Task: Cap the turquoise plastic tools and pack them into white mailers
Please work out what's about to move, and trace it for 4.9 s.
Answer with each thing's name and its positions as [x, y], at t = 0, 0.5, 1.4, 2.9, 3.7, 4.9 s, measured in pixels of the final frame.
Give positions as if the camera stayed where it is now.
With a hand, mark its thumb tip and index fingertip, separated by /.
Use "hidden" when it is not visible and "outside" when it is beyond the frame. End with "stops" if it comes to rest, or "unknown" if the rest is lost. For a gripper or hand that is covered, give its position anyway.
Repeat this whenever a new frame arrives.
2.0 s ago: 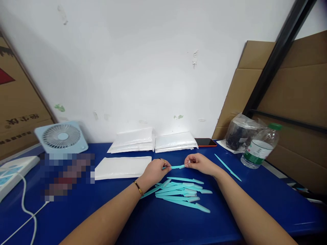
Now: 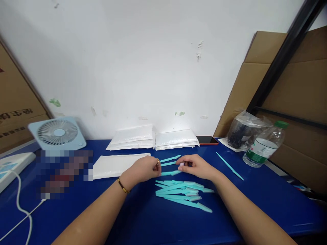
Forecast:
turquoise plastic razor: [168, 174] [169, 163] hidden hidden hidden hidden
left hand: [159, 173]/[159, 174] [168, 165]/[168, 163] [178, 176]/[177, 172] [172, 172]/[171, 167] [173, 174]/[170, 168] [176, 185]/[173, 178]
right hand: [180, 167]/[178, 166] [191, 169]/[191, 167] [193, 163]/[195, 164] [193, 163]/[194, 162] [193, 162]/[194, 162] [194, 160]/[194, 161]

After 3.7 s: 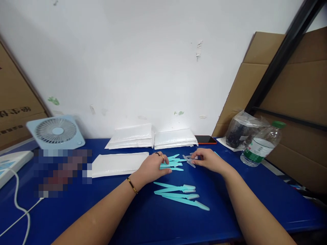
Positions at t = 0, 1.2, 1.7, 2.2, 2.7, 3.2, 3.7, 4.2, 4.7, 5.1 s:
turquoise plastic razor: [185, 201] [185, 201] [185, 201] [185, 201] [185, 201] [182, 176] [178, 178] [180, 188] [177, 188] [177, 188]
turquoise plastic razor: [177, 195] [177, 195] [177, 195] [178, 187] hidden hidden hidden hidden hidden hidden
turquoise plastic razor: [175, 189] [177, 189] [172, 169] hidden hidden hidden hidden hidden hidden hidden
translucent razor cap: [203, 206] [203, 206] [203, 206] [203, 206] [203, 206] [198, 177] hidden hidden hidden hidden
left hand: [172, 173]/[169, 167] [175, 183]/[171, 176] [169, 167]/[166, 167] [175, 186]/[172, 186] [178, 185]/[175, 176] [174, 177]/[171, 177] [181, 185]/[179, 164] [178, 179]/[176, 164] [174, 166]/[174, 164] [170, 167]/[174, 163]
right hand: [192, 161]/[192, 161] [192, 159]/[193, 160] [189, 170]/[190, 171] [191, 175]/[191, 174] [193, 157]/[195, 159] [194, 178]/[197, 181] [194, 156]/[190, 157] [187, 157]/[186, 158] [189, 156]/[186, 157] [184, 156]/[180, 156]

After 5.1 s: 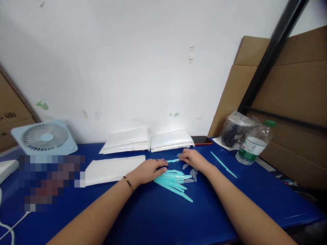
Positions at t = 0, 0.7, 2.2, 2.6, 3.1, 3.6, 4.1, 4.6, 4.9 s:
turquoise plastic razor: [170, 161] [162, 160] [167, 163] [167, 163] [167, 163] [167, 163] hidden hidden hidden
translucent razor cap: hidden [179, 153] [179, 153] [181, 154] [183, 155] [182, 150] [180, 156] [179, 159] [177, 160]
left hand: [167, 170]/[171, 166] [163, 170]/[163, 170] [163, 163]/[164, 164] [163, 161]/[165, 163] [166, 174]/[166, 175] [165, 170]/[164, 172] [160, 160]/[159, 165] stops
right hand: [181, 159]/[177, 159] [184, 166]/[183, 166] [179, 161]/[174, 160] [183, 156]/[178, 155] [186, 156]/[181, 154] [185, 151]/[186, 150] [185, 157]/[184, 156] [184, 158]/[182, 160] [182, 160]/[180, 161]

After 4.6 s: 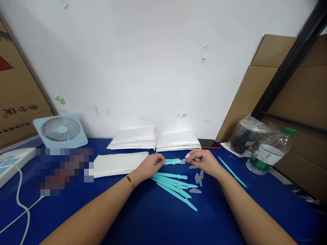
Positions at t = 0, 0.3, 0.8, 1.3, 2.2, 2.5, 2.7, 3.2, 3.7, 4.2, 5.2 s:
turquoise plastic razor: [172, 176] [172, 176] [173, 176] [170, 165] hidden hidden hidden hidden hidden hidden hidden
turquoise plastic razor: hidden hidden hidden hidden hidden hidden hidden [173, 182] [173, 181] [172, 170] [175, 164]
translucent razor cap: hidden hidden hidden hidden hidden hidden hidden [200, 172] [196, 171] [190, 170] [187, 163]
translucent razor cap: [197, 178] [197, 178] [197, 178] [197, 178] [195, 176] [186, 173] [184, 170] hidden hidden hidden hidden
translucent razor cap: [193, 167] [193, 167] [192, 168] [188, 160] hidden hidden hidden hidden hidden hidden hidden
left hand: [165, 160]/[164, 165] [166, 161]/[165, 164] [172, 175]/[170, 172] [168, 165]/[165, 165] [171, 175]/[170, 173] [170, 172]/[168, 172] [170, 171]/[168, 172] [173, 176]/[173, 172] [172, 184]/[172, 179] [171, 172]/[169, 174] [173, 165]/[170, 168]
right hand: [190, 161]/[188, 162] [188, 162]/[185, 163] [194, 167]/[192, 166] [189, 162]/[186, 162] [196, 177]/[195, 175] [188, 174]/[188, 173] [188, 171]/[187, 171] [200, 177]/[198, 174] [196, 173]/[196, 172] [192, 170]/[195, 168] [190, 163]/[188, 161]

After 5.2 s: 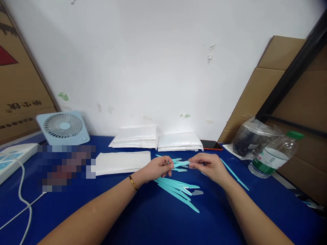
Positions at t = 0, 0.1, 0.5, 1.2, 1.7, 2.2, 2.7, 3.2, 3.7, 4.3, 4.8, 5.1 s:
turquoise plastic razor: hidden hidden [174, 189] [177, 184] [176, 171] [175, 163] [176, 169] [176, 168] [177, 168] hidden hidden hidden
turquoise plastic razor: hidden hidden hidden hidden hidden [173, 180] [173, 180] [173, 180] [173, 180] [174, 177] [175, 171] [175, 168]
translucent razor cap: [212, 184] [212, 184] [212, 184] [203, 172] [194, 160] [188, 162] [184, 166] [185, 167] [182, 168] hidden hidden hidden
translucent razor cap: [190, 163] [193, 157] [187, 161] hidden hidden hidden hidden hidden hidden hidden hidden hidden
translucent razor cap: hidden hidden hidden hidden hidden hidden hidden hidden hidden [196, 163] [190, 170] [184, 168]
left hand: [175, 165]/[172, 168] [174, 163]/[171, 165] [173, 162]/[171, 165] [175, 185]/[176, 181] [175, 172]/[173, 171] [172, 163]/[171, 169] [175, 166]/[175, 174] [174, 166]/[174, 174] [175, 166]/[174, 172] [173, 175]/[170, 177] [172, 168]/[170, 172] [173, 166]/[173, 167]
right hand: [193, 164]/[191, 162] [197, 159]/[196, 158] [191, 160]/[191, 163] [207, 175]/[204, 174] [196, 158]/[196, 156] [196, 164]/[194, 161] [193, 167]/[190, 166] [195, 168]/[193, 167] [193, 167]/[189, 165] [197, 165]/[197, 165] [192, 173]/[189, 173] [189, 168]/[185, 166]

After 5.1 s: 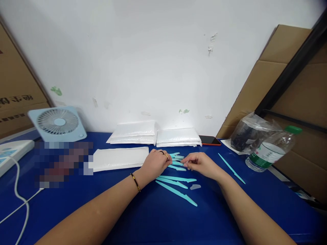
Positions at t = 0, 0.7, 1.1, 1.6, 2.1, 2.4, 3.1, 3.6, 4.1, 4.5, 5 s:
turquoise plastic razor: [177, 193] [177, 193] [177, 193] [177, 193] [177, 193] [177, 193] [177, 193] [177, 193] [175, 179] [174, 173] [175, 162]
turquoise plastic razor: [177, 178] [176, 171] [174, 159] [174, 157] [173, 156] [173, 156] hidden hidden hidden hidden hidden
turquoise plastic razor: [172, 182] [172, 182] [172, 182] [172, 182] [174, 183] [171, 170] [172, 159] [176, 161] hidden hidden hidden
translucent razor cap: [195, 186] [195, 186] [195, 186] [195, 186] [195, 186] [195, 186] [195, 186] [195, 186] [192, 177] [194, 167] [188, 160]
translucent razor cap: [196, 154] [197, 155] [193, 149] [186, 155] hidden hidden hidden hidden hidden hidden hidden
translucent razor cap: hidden hidden hidden hidden [203, 154] [199, 155] [187, 155] [181, 160] hidden hidden hidden
left hand: [171, 161]/[171, 162] [168, 170]/[167, 171] [168, 161]/[166, 165] [169, 160]/[168, 164] [172, 180]/[171, 176] [168, 168]/[166, 170] [167, 158]/[167, 160] [171, 161]/[172, 160] [173, 180]/[171, 179] [171, 173]/[169, 174] [169, 165]/[167, 167]
right hand: [187, 163]/[184, 161] [200, 157]/[197, 157] [198, 148]/[199, 147] [191, 155]/[191, 153] [205, 156]/[202, 154] [200, 157]/[200, 157] [189, 156]/[186, 154] [183, 160]/[182, 157] [196, 180]/[193, 180] [198, 170]/[197, 170] [192, 162]/[195, 164]

